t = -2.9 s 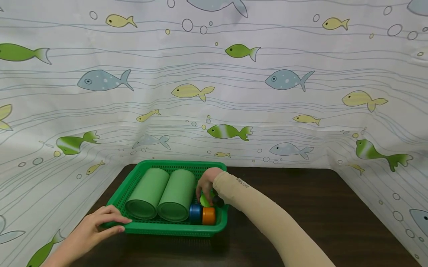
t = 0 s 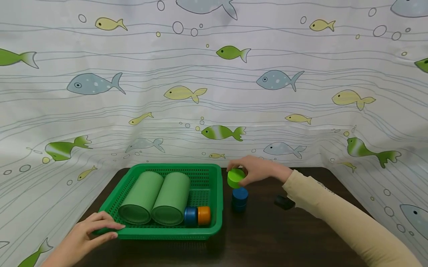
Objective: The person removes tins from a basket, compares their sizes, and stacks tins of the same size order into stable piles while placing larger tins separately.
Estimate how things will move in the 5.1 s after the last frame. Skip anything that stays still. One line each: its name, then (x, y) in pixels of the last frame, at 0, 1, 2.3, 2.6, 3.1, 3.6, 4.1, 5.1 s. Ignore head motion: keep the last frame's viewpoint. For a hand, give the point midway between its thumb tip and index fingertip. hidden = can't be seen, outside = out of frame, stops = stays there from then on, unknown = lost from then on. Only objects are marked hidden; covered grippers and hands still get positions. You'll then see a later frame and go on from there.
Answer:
small lime green tin: (236, 178) (239, 183) stops
right hand: (230, 180) (235, 184) (235, 189) (231, 184) (209, 180) (192, 192) (192, 204) (191, 214)

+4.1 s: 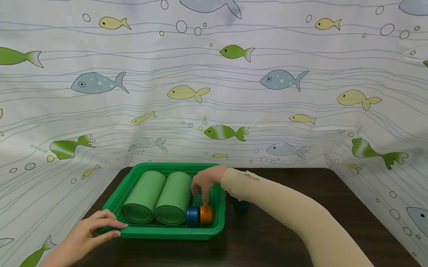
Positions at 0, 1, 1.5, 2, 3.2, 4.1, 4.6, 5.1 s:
small orange tin: (207, 215) (206, 217) (208, 209) (207, 196) (217, 165) (242, 165) (245, 173) (246, 177)
right hand: (194, 203) (194, 214) (199, 210) (199, 197) (210, 166) (238, 165) (239, 174) (241, 177)

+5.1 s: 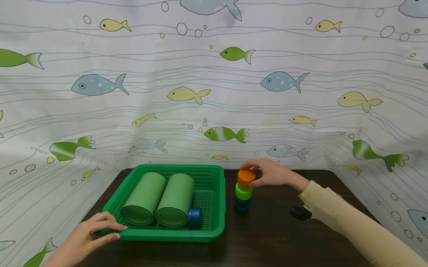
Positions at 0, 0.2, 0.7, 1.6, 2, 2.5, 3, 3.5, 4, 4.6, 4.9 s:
right hand: (241, 179) (241, 180) (240, 182) (240, 182) (240, 182) (238, 181) (223, 178) (202, 188) (191, 203) (190, 210) (189, 214)

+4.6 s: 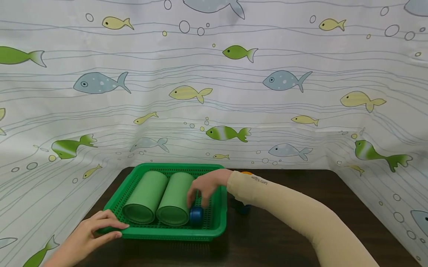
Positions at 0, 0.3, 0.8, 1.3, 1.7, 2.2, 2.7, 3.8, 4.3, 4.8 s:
small blue tin: (196, 216) (195, 215) (197, 215) (198, 215) (198, 215) (200, 212) (200, 202) (202, 185) (211, 172) (228, 162)
right hand: (191, 210) (190, 213) (192, 215) (192, 219) (191, 219) (193, 214) (191, 204) (197, 186) (206, 173) (224, 163)

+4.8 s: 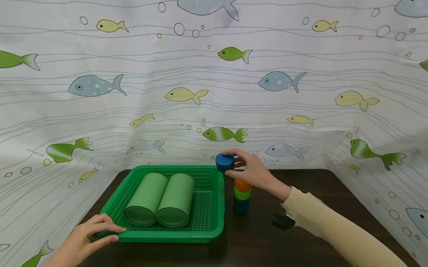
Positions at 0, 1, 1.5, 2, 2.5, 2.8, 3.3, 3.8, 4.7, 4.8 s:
small blue tin: (225, 162) (245, 169) (244, 172) stops
right hand: (221, 164) (241, 171) (240, 174) stops

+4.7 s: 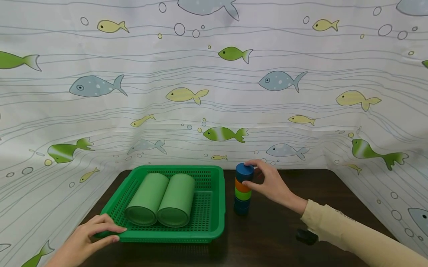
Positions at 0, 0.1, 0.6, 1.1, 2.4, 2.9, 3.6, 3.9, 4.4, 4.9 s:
right hand: (241, 175) (241, 175) (241, 174) (240, 171) (191, 174) (175, 180) (164, 189) (162, 198) (163, 205) (167, 214)

